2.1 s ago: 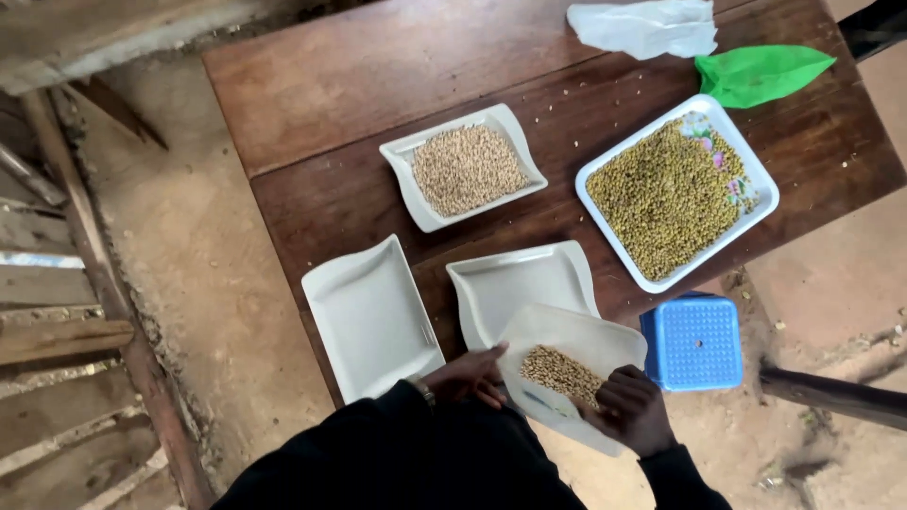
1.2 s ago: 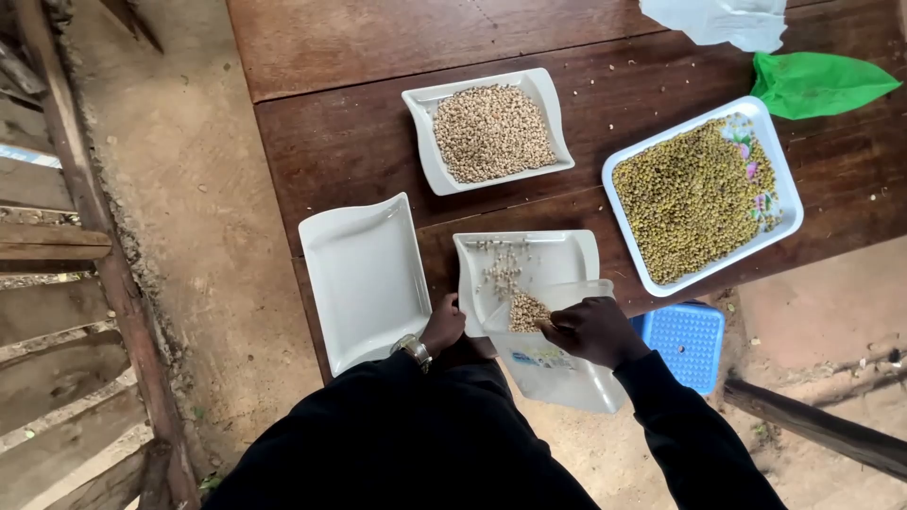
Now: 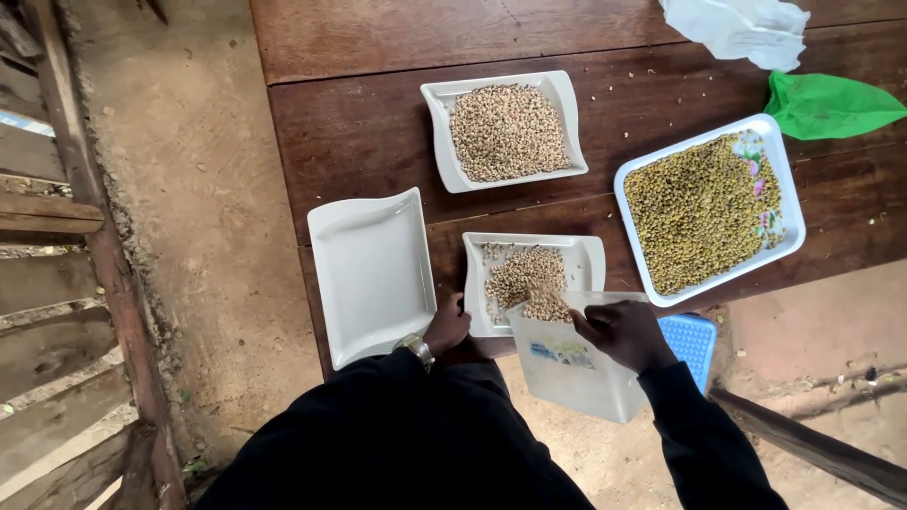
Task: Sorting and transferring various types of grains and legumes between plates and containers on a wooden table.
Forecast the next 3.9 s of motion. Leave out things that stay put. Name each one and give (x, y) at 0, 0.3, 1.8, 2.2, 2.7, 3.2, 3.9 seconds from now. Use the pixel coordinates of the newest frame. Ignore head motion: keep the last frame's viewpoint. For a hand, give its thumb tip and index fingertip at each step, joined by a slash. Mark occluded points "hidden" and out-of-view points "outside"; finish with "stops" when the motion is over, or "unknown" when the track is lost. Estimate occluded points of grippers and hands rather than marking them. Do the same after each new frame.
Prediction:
translucent plastic container: (581, 354) (579, 372) (326, 112) stops
left hand: (472, 310)/(463, 295) (517, 325)/(511, 335) (301, 158)/(243, 116) (360, 156)/(339, 137) (359, 160)/(344, 148) stops
right hand: (570, 311)/(613, 336) (585, 358)/(616, 389) (552, 283)/(542, 277) (581, 296)/(571, 289) (553, 264)/(538, 257) (562, 282)/(547, 275) (551, 266)/(539, 258)

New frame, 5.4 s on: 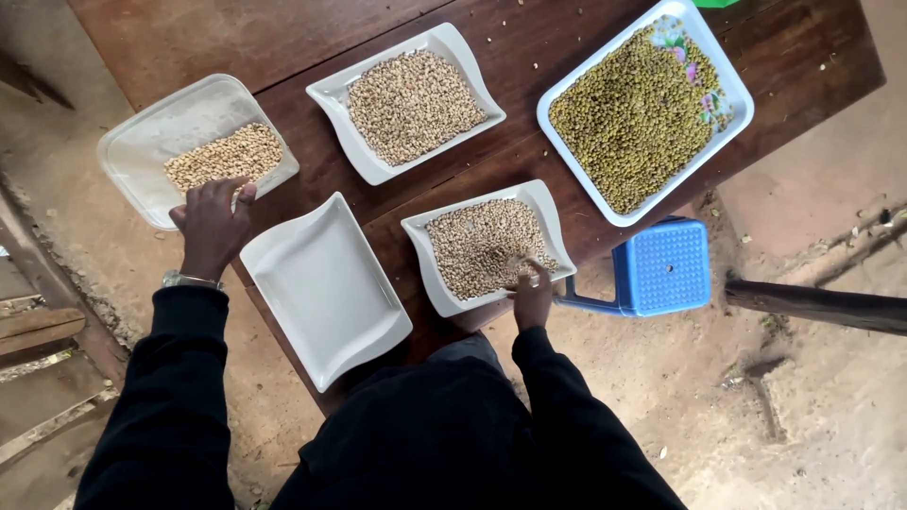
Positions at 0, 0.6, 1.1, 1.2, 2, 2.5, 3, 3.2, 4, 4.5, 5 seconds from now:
right hand: (525, 274)/(527, 260) (544, 281)/(542, 269) (501, 231)/(507, 224) (511, 231)/(511, 223) (501, 231)/(499, 227) (494, 223)/(497, 222) (556, 86)/(562, 72) (500, 151)/(507, 143) (505, 234)/(502, 221) stops

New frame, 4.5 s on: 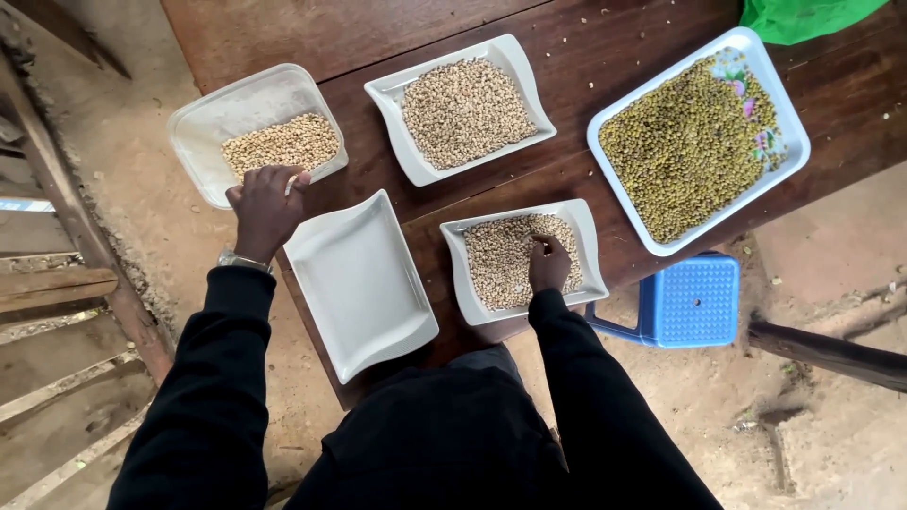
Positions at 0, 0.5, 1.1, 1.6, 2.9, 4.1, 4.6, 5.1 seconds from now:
right hand: (540, 246)/(533, 238) (534, 247)/(536, 241) (531, 236)/(532, 236) (571, 173)/(571, 179) (488, 241)/(487, 235) (486, 240)/(486, 237) (498, 235)/(503, 235) (608, 98)/(608, 103)

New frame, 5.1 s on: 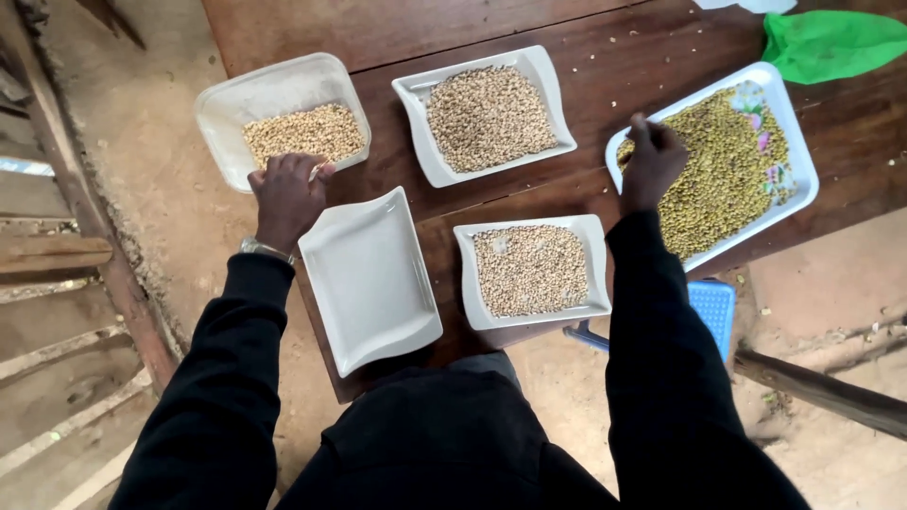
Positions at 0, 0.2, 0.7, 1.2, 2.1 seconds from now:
right hand: (636, 118)/(636, 123) (546, 220)/(544, 225) (517, 277)/(508, 276) (599, 298)/(592, 286) (573, 276)/(565, 263)

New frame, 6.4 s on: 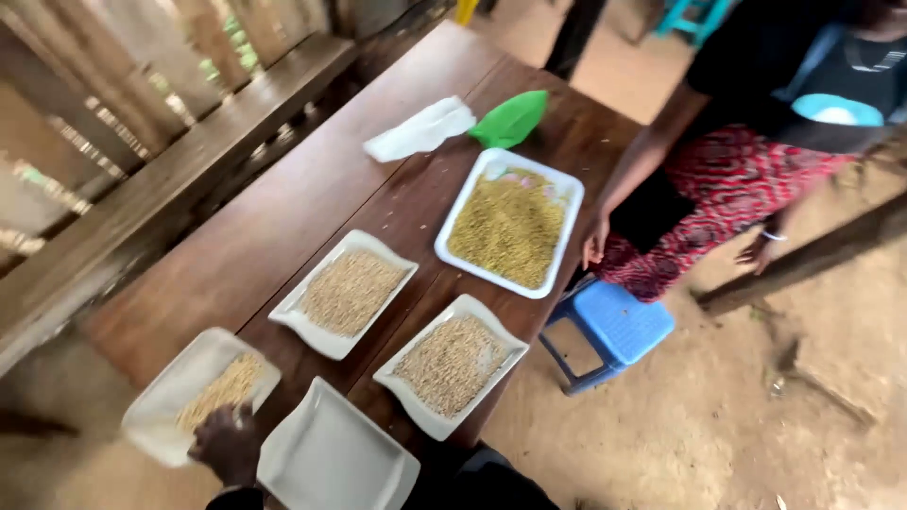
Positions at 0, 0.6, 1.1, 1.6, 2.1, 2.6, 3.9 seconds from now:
translucent plastic container: (201, 395) (184, 444) (319, 390) (411, 393) (430, 382) stops
white wavy rectangular dish: (452, 366) (447, 397) (498, 398) (581, 392) (511, 404) (491, 406) (471, 413)
left hand: (253, 403)/(240, 409) (165, 509)/(145, 495) (266, 440)/(265, 424) (371, 438)/(356, 411) (370, 424)/(354, 406) (379, 379)/(393, 363) (380, 391)/(387, 377)
right hand: (786, 334)/(762, 326) (497, 376)/(509, 365) (563, 418)/(559, 404) (677, 429)/(673, 405) (608, 427)/(605, 405) (587, 432)/(587, 409) (563, 432)/(570, 415)

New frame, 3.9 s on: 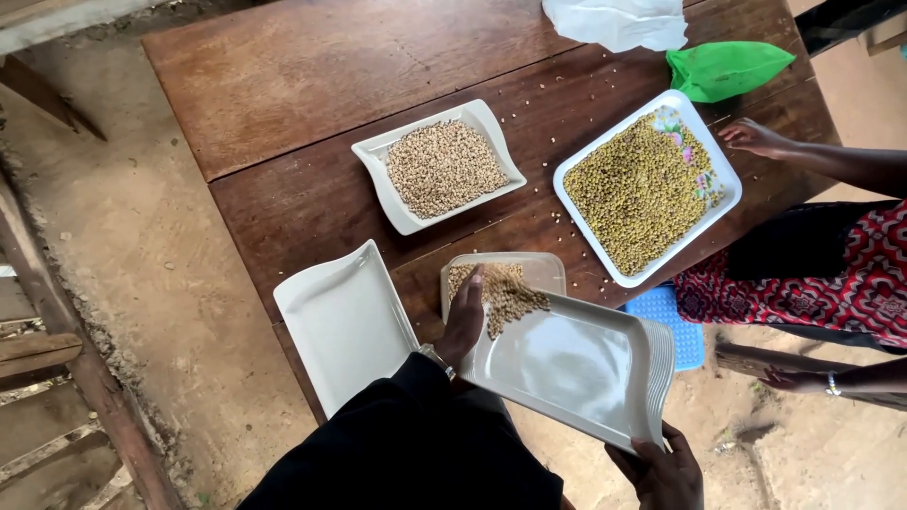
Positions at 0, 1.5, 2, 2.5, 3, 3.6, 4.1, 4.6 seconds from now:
white wavy rectangular dish: (564, 366) (587, 137) (545, 127) (539, 121) stops
white wavy rectangular dish: (439, 166) (446, 149) (397, 172) (451, 322) (453, 341) (454, 338) stops
left hand: (477, 277)/(483, 262) (405, 164)/(383, 163) (327, 222)/(303, 207) (388, 368)/(358, 345) (411, 400)/(375, 369) (414, 399)/(380, 369) stops
right hand: (638, 439)/(647, 423) (622, 207)/(633, 199) (578, 196)/(589, 198) (540, 293)/(529, 283) (528, 289)/(517, 279) (514, 292)/(508, 281) (519, 289)/(505, 277) (557, 297)/(556, 280)

